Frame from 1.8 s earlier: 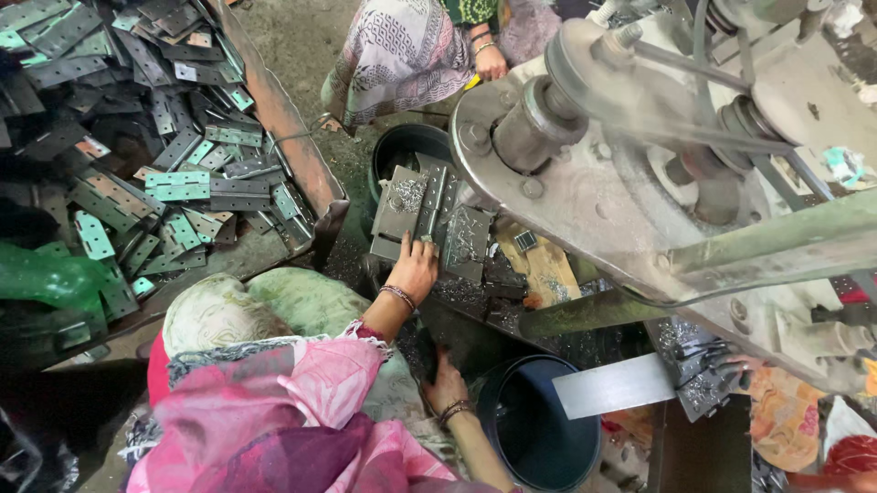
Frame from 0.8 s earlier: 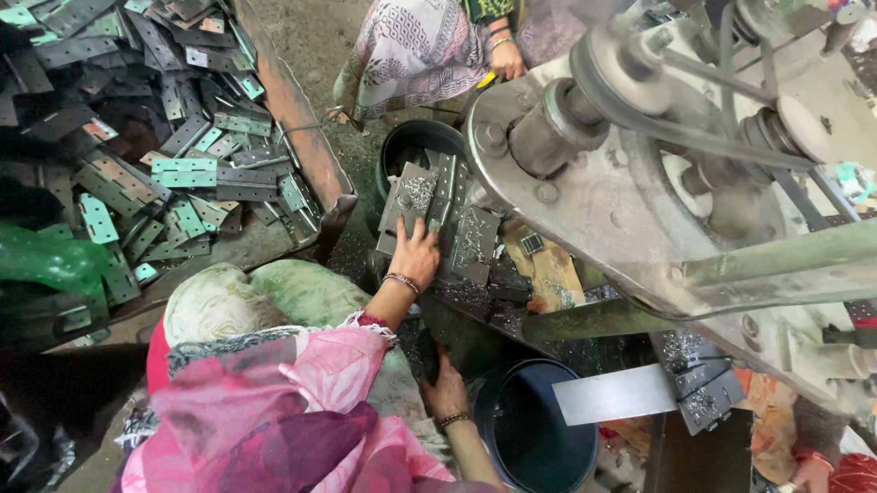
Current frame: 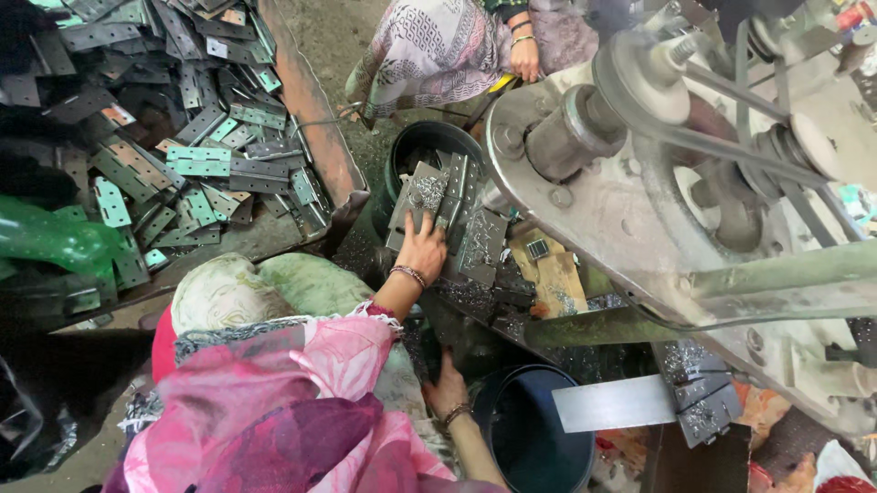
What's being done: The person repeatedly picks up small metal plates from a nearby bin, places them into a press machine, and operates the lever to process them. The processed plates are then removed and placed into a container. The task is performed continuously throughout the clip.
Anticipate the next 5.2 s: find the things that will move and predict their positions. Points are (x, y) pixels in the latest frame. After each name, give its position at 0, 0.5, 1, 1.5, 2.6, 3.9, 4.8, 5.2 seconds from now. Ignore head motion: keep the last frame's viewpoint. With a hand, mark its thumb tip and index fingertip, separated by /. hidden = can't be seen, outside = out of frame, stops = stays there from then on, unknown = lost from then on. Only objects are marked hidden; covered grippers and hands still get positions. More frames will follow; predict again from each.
green-handled machine lever: (432, 356) (425, 359) (424, 364) (439, 343) (457, 361) (443, 349) (426, 359) (423, 362)
steel hinge plate: (455, 196) (453, 210) (457, 203) (447, 236) (457, 255) (448, 239) (448, 219) (453, 210)
left hand: (442, 252)/(437, 244) (441, 241)/(438, 233) (446, 228)/(444, 221) (426, 270)/(425, 256) (417, 243)/(417, 223) (446, 270)/(437, 261) (434, 255)/(431, 247) (436, 247)/(432, 238)
right hand: (426, 381)/(451, 343) (413, 372)/(434, 339) (413, 376)/(434, 343) (434, 365)/(454, 331) (481, 275)/(489, 266) (438, 376)/(462, 337) (421, 381)/(447, 342) (411, 378)/(437, 343)

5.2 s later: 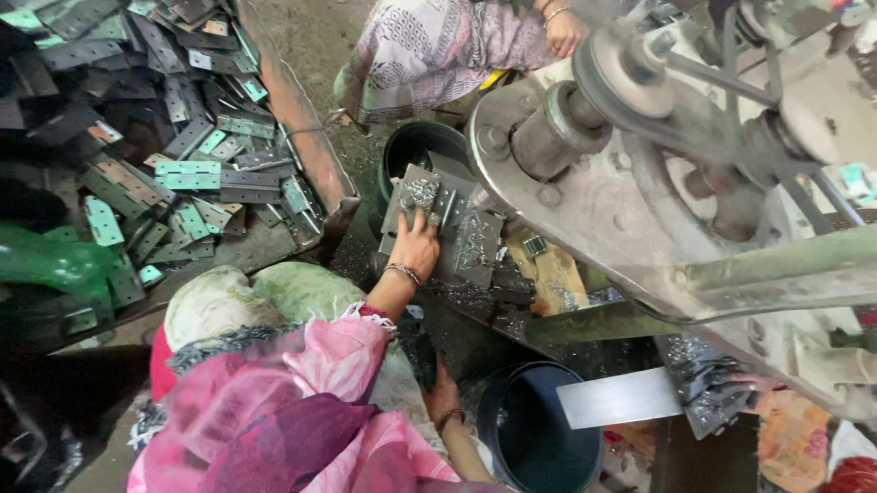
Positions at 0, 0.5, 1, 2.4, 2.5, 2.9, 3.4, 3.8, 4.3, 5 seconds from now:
green-handled machine lever: (426, 364) (427, 362) (460, 341) (483, 357) (482, 356) (454, 344) (441, 342) (437, 341) (424, 361) (440, 352)
steel hinge plate: hidden hidden hidden (138, 191) (155, 196) (266, 183) (439, 253) (441, 233) (443, 217) (448, 198)
left hand: (433, 249)/(429, 240) (437, 245)/(432, 237) (351, 192)/(343, 184) (182, 213)/(121, 188) (188, 212)/(130, 190) (279, 201)/(251, 165) (434, 296)/(440, 269) (434, 278)/(429, 261) (431, 268)/(433, 248) (430, 249)/(430, 235)
right hand: (415, 381)/(439, 344) (420, 379)/(441, 346) (457, 363)/(472, 324) (483, 380)/(492, 340) (482, 377)/(492, 339) (454, 367)/(467, 330) (438, 361)/(454, 325) (435, 363)/(454, 327) (419, 379)/(440, 345) (438, 378)/(454, 342)

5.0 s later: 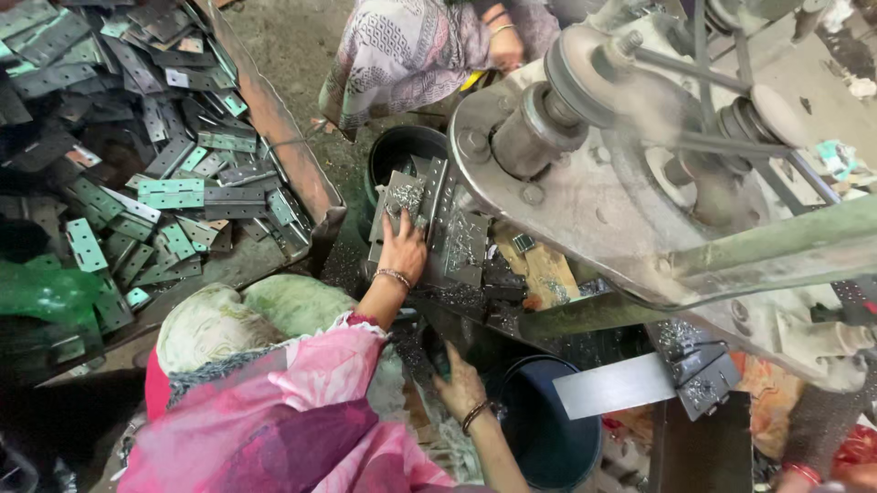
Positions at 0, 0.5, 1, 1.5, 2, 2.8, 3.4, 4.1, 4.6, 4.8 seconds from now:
green-handled machine lever: (437, 353) (434, 357) (427, 363) (430, 345) (438, 331) (447, 361) (438, 348) (423, 365) (427, 362) (433, 358)
steel hinge plate: (434, 200) (436, 211) (437, 207) (419, 270) (422, 262) (441, 258) (427, 240) (431, 223) (433, 214) (433, 213)
left hand: (420, 252)/(420, 238) (426, 240)/(423, 232) (425, 232)/(423, 220) (402, 303)/(402, 288) (405, 295)/(406, 276) (405, 259)/(403, 233) (422, 279)/(417, 269) (422, 259)/(418, 249) (424, 244)/(420, 237) (424, 246)/(420, 239)
right hand: (436, 380)/(450, 343) (431, 382)/(448, 345) (420, 382)/(444, 349) (427, 370)/(447, 334) (433, 335)/(443, 310) (444, 286)/(446, 269) (435, 374)/(451, 334) (416, 381)/(438, 344) (416, 379)/(435, 343) (428, 380)/(446, 342)

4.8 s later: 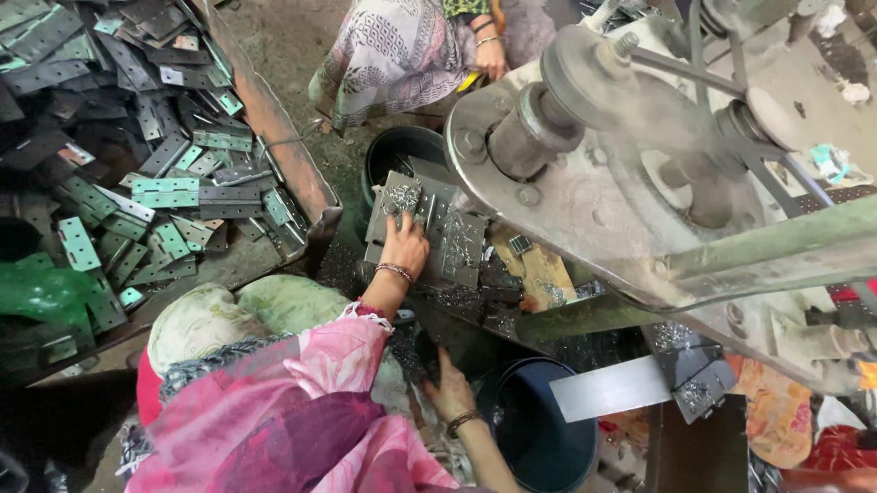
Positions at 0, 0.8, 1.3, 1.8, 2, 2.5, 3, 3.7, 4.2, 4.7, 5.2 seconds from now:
green-handled machine lever: (429, 359) (430, 357) (433, 351) (424, 359) (444, 351) (459, 343) (472, 355) (438, 343) (427, 340) (427, 343) (416, 366)
steel hinge plate: hidden hidden hidden hidden hidden hidden hidden (269, 211) (415, 252) (418, 234) (423, 222)
left hand: (421, 247)/(417, 240) (428, 234)/(423, 231) (425, 240)/(422, 232) (425, 241)/(425, 229) (378, 224)/(378, 208) (216, 260)/(205, 245) (251, 207)/(248, 187) (272, 237)/(266, 202) (402, 270)/(407, 258) (420, 282)/(420, 258) (413, 271)/(418, 246)
right hand: (424, 381)/(443, 343) (427, 383)/(444, 345) (434, 377)/(449, 339) (415, 376)/(437, 341) (441, 373)/(455, 333) (459, 360)/(469, 325) (475, 373)/(482, 335) (438, 364)/(451, 330) (427, 362)/(442, 327) (427, 364)/(443, 328) (413, 390)/(435, 348)

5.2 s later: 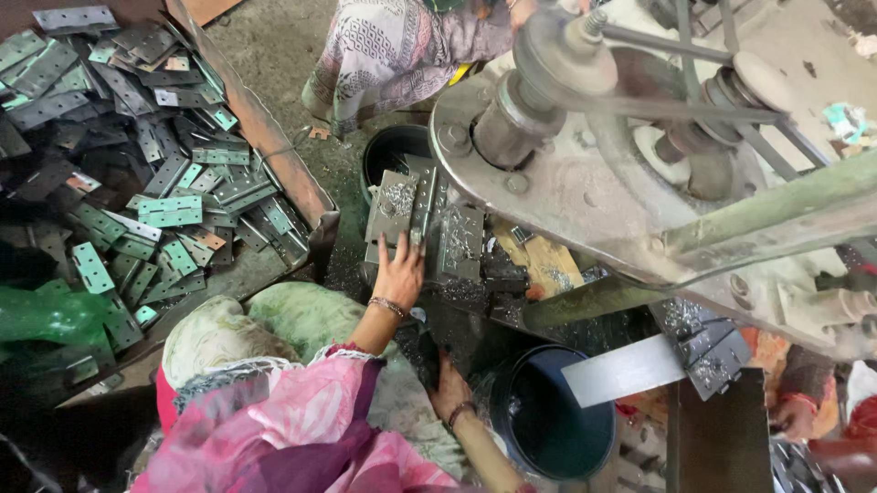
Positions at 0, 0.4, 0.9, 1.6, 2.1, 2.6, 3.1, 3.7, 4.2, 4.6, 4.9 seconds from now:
green-handled machine lever: (429, 362) (430, 364) (431, 365) (427, 365) (436, 343) (445, 323) (450, 340) (439, 331) (435, 342) (439, 340) (426, 359)
steel hinge plate: (423, 219) (428, 203) (431, 211) (433, 200) (419, 252) (420, 264) (450, 253) (426, 257) (422, 248) (424, 235) (422, 227)
left hand: (417, 268)/(421, 243) (417, 254)/(416, 241) (422, 243)/(419, 235) (422, 227)/(420, 218) (411, 295)/(403, 281) (410, 287)/(415, 268) (408, 252)/(417, 236) (423, 295)/(413, 271) (421, 284)/(428, 259) (427, 268)/(423, 258) (420, 269)/(424, 248)
right hand: (428, 385)/(446, 342) (423, 383)/(446, 343) (428, 377)/(445, 339) (418, 382)/(436, 349) (433, 368)/(449, 329) (443, 334)/(455, 308) (475, 272)/(479, 266) (437, 338)/(439, 315) (435, 370)/(447, 324) (440, 367)/(450, 327) (421, 380)/(437, 341)

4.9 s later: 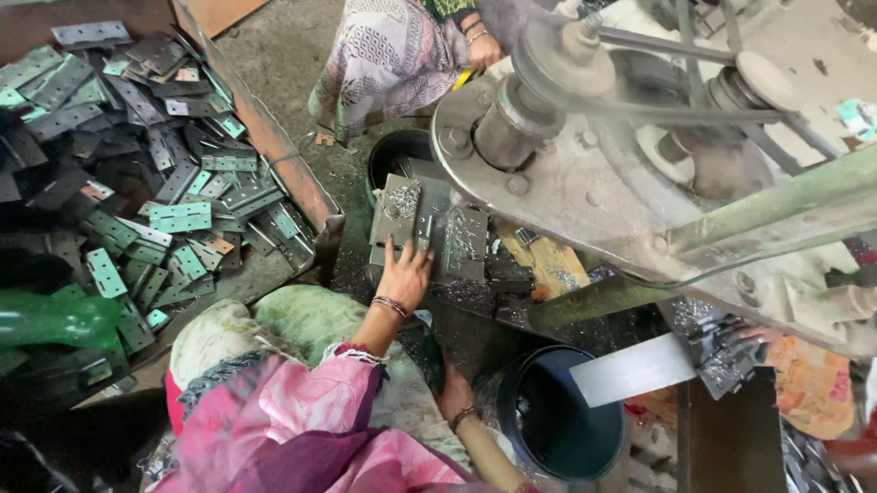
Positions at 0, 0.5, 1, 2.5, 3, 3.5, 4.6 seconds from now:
green-handled machine lever: (433, 362) (434, 365) (436, 365) (487, 349) (503, 358) (499, 352) (449, 337)
steel hinge plate: (428, 230) (430, 224) (433, 211) stops
steel hinge plate: hidden hidden hidden hidden hidden (202, 236) (333, 230)
left hand: (426, 272)/(429, 251) (420, 259)/(419, 248) (427, 240)/(423, 233) (222, 263)/(202, 242) (217, 239)/(183, 205) (243, 262)/(228, 232) (326, 247)/(335, 227)
right hand: (428, 383)/(444, 343) (427, 383)/(445, 343) (430, 385)/(448, 346) (482, 365)/(488, 328) (493, 365)/(496, 325) (494, 367)/(496, 326) (451, 361)/(462, 324)

